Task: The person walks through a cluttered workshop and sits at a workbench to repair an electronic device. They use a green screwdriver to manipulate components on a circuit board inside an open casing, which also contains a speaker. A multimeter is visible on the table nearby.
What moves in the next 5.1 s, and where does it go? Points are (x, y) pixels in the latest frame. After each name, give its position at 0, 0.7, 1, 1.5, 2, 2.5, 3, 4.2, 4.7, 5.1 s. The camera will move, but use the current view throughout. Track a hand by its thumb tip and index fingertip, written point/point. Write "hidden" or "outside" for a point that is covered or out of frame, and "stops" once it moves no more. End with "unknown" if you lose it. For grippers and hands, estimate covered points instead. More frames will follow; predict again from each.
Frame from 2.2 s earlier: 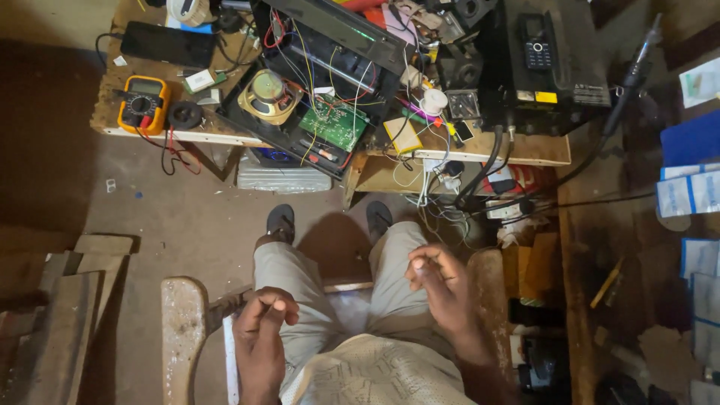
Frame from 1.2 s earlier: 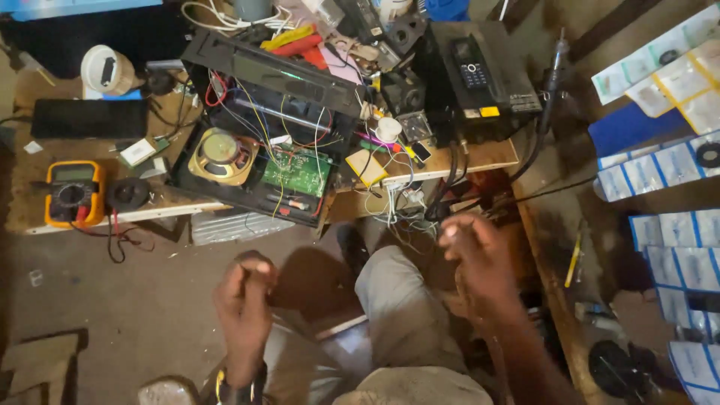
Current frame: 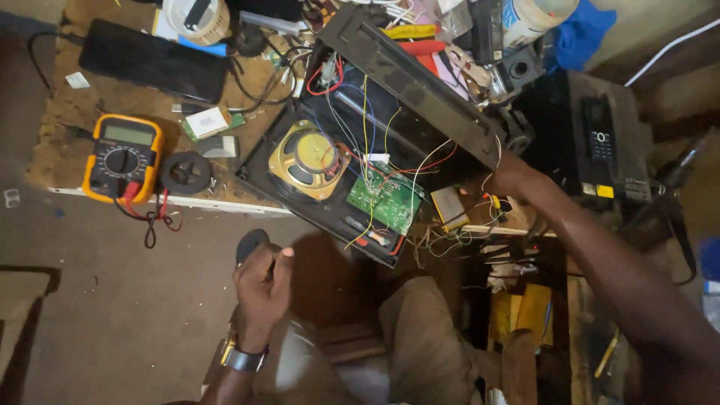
green-handled screwdriver: hidden hidden hidden hidden (566, 178) (606, 317) outside (408, 138) (578, 190) (600, 200)
left hand: (283, 246)/(278, 279) (279, 250)/(278, 270) (278, 248)/(275, 271) (278, 246)/(278, 270) (272, 246)/(279, 267) (286, 245)/(277, 272) (284, 245)/(268, 275) (269, 249)/(273, 269) (272, 239)/(278, 263) (296, 226)/(298, 248)
right hand: (466, 187)/(469, 176) (485, 191)/(489, 182) (467, 189)/(474, 180) (475, 191)/(479, 178) (566, 199)/(583, 192) (613, 333)/(618, 327) (578, 404)/(582, 394) (433, 148)/(440, 136) (600, 181)/(599, 169) (600, 190)/(589, 175)

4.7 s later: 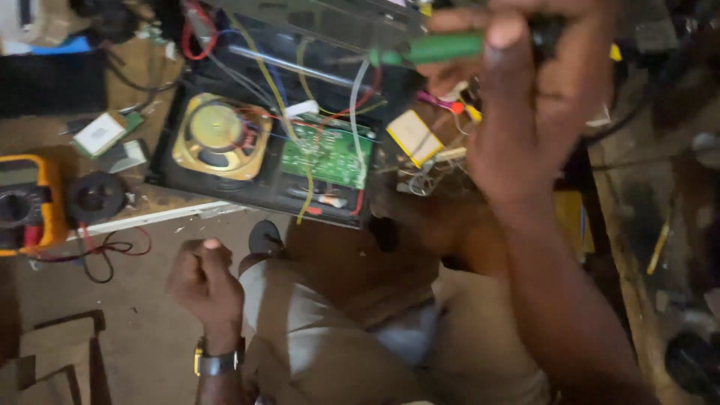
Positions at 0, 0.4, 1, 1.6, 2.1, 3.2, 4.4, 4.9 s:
green-handled screwdriver: (444, 48) (460, 58) (340, 63) (266, 125) (237, 159) (275, 135) (328, 129) (324, 132)
left hand: (204, 239)/(225, 262) (230, 217)/(246, 239) (235, 220)/(245, 245) (228, 213)/(238, 243) (215, 210)/(232, 239) (121, 231)/(119, 225) (165, 210)/(140, 186) (147, 218)/(129, 211)
right hand: (500, 23)/(507, 5) (511, 38)/(501, 23) (382, 38)/(389, 27) (288, 114)/(299, 87) (243, 173)/(249, 142) (276, 147)/(302, 114) (332, 136)/(362, 96) (326, 141)/(355, 102)

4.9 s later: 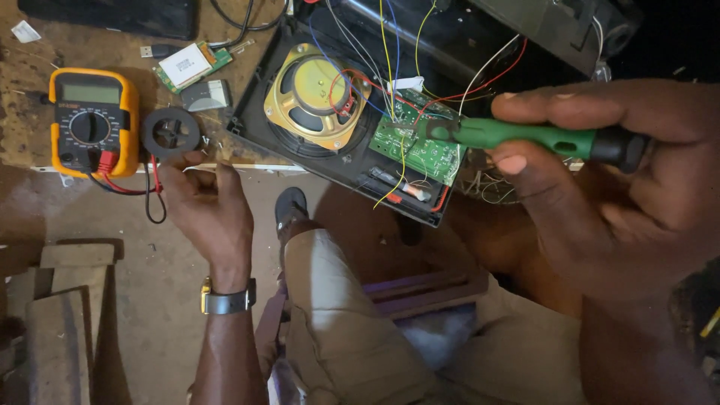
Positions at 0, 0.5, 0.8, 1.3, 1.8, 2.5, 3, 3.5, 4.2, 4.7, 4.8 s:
green-handled screwdriver: (506, 134) (500, 141) (495, 143) (496, 146) (493, 146) (494, 143) (491, 144) (489, 144) (488, 143) (485, 144) (479, 145)
left hand: (218, 171)/(203, 161) (228, 167)/(229, 173) (221, 164)/(224, 172) (179, 161)/(171, 132) (184, 162)/(182, 135) (185, 165)/(180, 139) stops
right hand: (501, 144)/(575, 110) (492, 155)/(564, 116) (486, 155)/(552, 117) (488, 157)/(539, 122) (485, 157)/(533, 121) (487, 156)/(546, 120) (486, 156)/(544, 118) (487, 155)/(548, 119) (486, 154)/(548, 118) (483, 154)/(545, 117) (481, 154)/(541, 118)

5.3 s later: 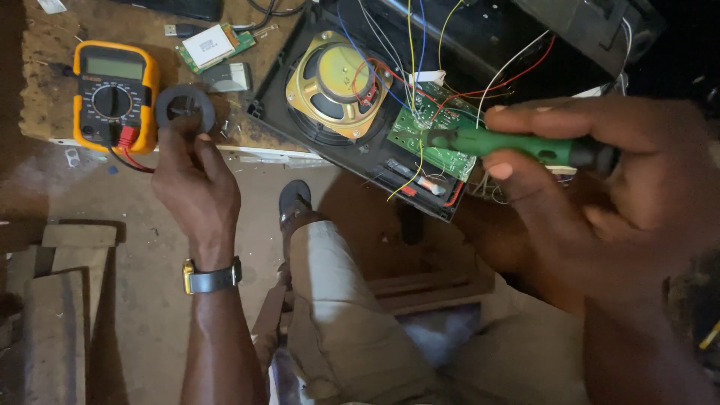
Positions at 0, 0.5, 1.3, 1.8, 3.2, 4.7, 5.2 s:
green-handled screwdriver: (497, 144) (443, 182) (458, 190) (451, 197) (440, 198) (440, 199) (448, 197)
left hand: (197, 141)/(197, 119) (204, 144)/(192, 118) (201, 139)/(193, 120) (200, 137)/(193, 120) (213, 137)/(211, 131) (218, 136)/(218, 129) (210, 132)/(211, 123)
right hand: (487, 150)/(543, 119) (432, 188)/(461, 162) (476, 234)/(499, 177) (468, 230)/(485, 203) (411, 205)/(454, 220) (421, 208)/(451, 225) (462, 217)/(489, 190)

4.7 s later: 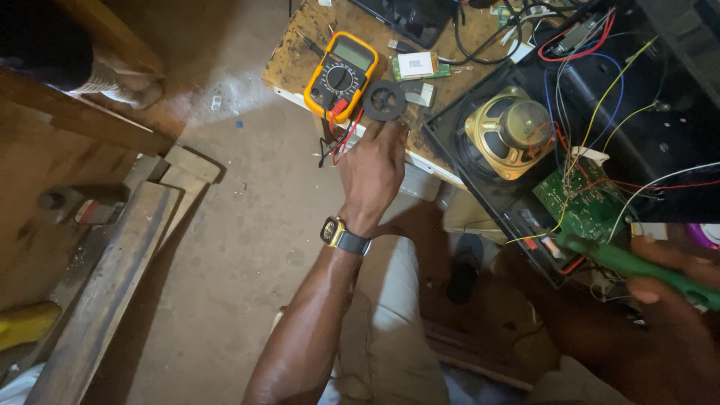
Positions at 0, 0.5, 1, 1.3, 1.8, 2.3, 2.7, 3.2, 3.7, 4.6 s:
green-handled screwdriver: (621, 261) (623, 263) (626, 269) (623, 269) (631, 269) (630, 273) (631, 278) (629, 274) (618, 272) (627, 312)
left hand: (402, 135)/(400, 131) (401, 131)/(402, 124) (392, 139)/(397, 131) (396, 141)/(400, 126) (391, 136)/(395, 128) (391, 137)/(389, 110) (390, 136)/(395, 117) (363, 117)/(381, 141) (388, 122)/(396, 134) (329, 118)/(397, 140)
right hand: (581, 263)/(638, 285) (630, 286)/(677, 272) (630, 296)/(686, 278) (652, 311)/(681, 273) (637, 283)/(687, 272) (632, 293)/(682, 272) (632, 297)/(678, 281) (629, 293)/(675, 273) (621, 292)/(670, 274) (648, 315)/(633, 265)

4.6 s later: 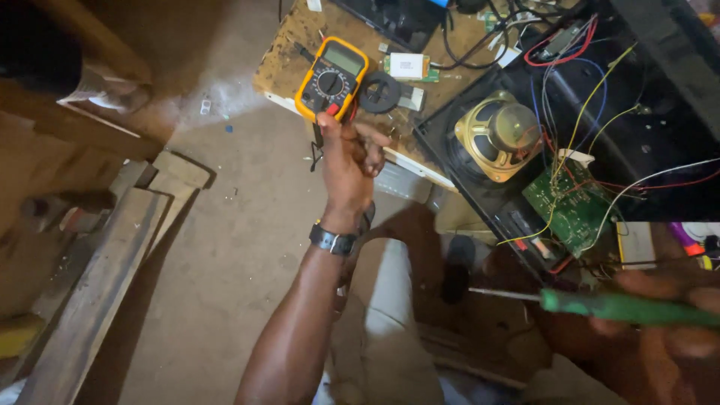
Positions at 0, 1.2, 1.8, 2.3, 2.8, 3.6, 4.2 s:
green-handled screwdriver: (613, 307) (585, 279) (584, 264) (575, 263) (571, 264) (573, 265) (578, 263)
left hand: (320, 122)/(387, 143) (385, 128)/(385, 156) (383, 126)/(382, 155) (382, 127)/(386, 153) (394, 144)/(389, 143) stops
right hand: (633, 309)/(617, 261) (645, 290)/(629, 256) (645, 292)/(632, 253) (625, 285)/(633, 259) (615, 286)/(620, 257) (620, 289)/(614, 262) (625, 289)/(625, 254)

